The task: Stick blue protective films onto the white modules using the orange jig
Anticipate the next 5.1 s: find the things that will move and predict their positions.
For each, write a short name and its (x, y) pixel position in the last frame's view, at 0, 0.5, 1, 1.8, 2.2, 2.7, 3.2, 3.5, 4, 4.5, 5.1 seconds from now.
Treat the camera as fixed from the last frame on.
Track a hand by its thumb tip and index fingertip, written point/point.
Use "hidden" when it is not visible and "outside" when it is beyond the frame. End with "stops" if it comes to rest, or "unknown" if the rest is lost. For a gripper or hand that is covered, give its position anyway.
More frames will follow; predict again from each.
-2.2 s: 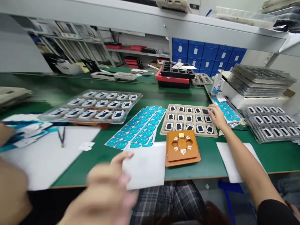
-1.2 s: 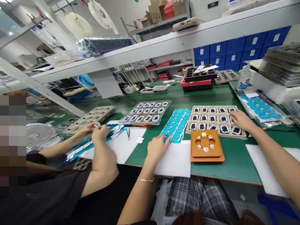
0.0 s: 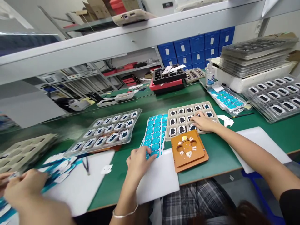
white module with dark centre: (191, 118) (192, 118) (196, 118) (191, 138) (192, 137) (194, 135) (192, 135) (192, 135) (185, 145) (185, 145) (187, 143)
blue protective film: hidden hidden (148, 150) (186, 144) (185, 145) (183, 145) (187, 146) stops
left hand: (155, 154)/(150, 154) (157, 155)/(150, 155) (155, 152)/(153, 150) (181, 148)/(186, 149) (180, 148)/(186, 150) (179, 152)/(184, 153) (184, 155)/(189, 152) (185, 155)/(188, 151) (186, 155)/(183, 141) (186, 155)/(184, 142) (190, 163)/(186, 136)
right hand: (193, 124)/(190, 123) (193, 123)/(192, 121) (195, 119)/(191, 118) (194, 146)/(198, 145) (197, 144)/(195, 143) (196, 142)/(194, 139) (195, 141)/(190, 137) (195, 141)/(192, 139) (188, 152)/(188, 151) (188, 154)/(189, 152) (189, 152)/(186, 141)

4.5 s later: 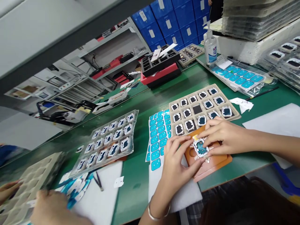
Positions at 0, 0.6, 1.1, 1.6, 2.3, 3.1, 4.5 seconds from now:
white module with dark centre: (201, 148) (204, 147) (204, 134) (204, 111) (197, 109) stops
white module with dark centre: (193, 99) (193, 99) (193, 99) (193, 99) (193, 99) (193, 99) (203, 106)
blue protective film: (201, 148) (202, 148) (203, 134) (204, 110) hidden hidden hidden
left hand: (203, 157)/(197, 142) (210, 167)/(200, 135) (209, 163)/(205, 139) (169, 143)/(164, 140) (171, 149)/(163, 149) (171, 147)/(165, 146) (200, 150)/(205, 144)
right hand: (205, 156)/(205, 152) (208, 155)/(200, 141) (211, 142)/(200, 127) (205, 112)/(200, 108) (204, 113)/(197, 115) (197, 111)/(198, 112) (206, 110)/(203, 108)

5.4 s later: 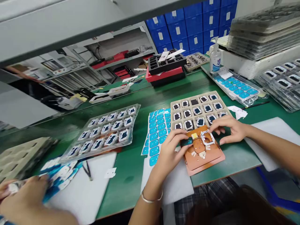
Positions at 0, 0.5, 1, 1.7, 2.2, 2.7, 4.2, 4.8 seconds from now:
white module with dark centre: (207, 137) (208, 138) (207, 138) (198, 145) (199, 145) (205, 149) (194, 148) (197, 149)
blue protective film: (187, 142) (193, 145) (200, 147) (199, 146) (199, 145) (202, 150) (198, 145) (200, 145)
left hand: (190, 144)/(189, 140) (189, 145)/(197, 146) (201, 158)/(200, 149) (202, 157)/(195, 138) (201, 155)/(194, 142) (209, 167)/(204, 135) (199, 159)/(187, 142) (202, 158)/(197, 138)
right hand: (219, 146)/(210, 134) (213, 145)/(209, 137) (213, 144)/(209, 137) (203, 152)/(202, 145) (204, 152)/(204, 147) (205, 162)/(197, 140) (206, 145)/(206, 148) (208, 141)/(203, 142)

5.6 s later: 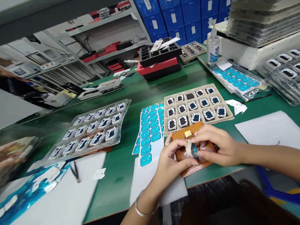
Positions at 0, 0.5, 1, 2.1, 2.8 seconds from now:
blue protective film: (194, 151) (200, 151) (202, 151) (201, 152) (202, 147)
left hand: (200, 163)/(190, 150) (202, 164)/(192, 149) (200, 163)/(194, 140) (197, 163)/(192, 141) (192, 157)/(187, 138)
right hand: (198, 155)/(191, 145) (197, 146)/(199, 148) (199, 142)/(203, 149) (202, 142)/(204, 149) (204, 140)/(209, 147)

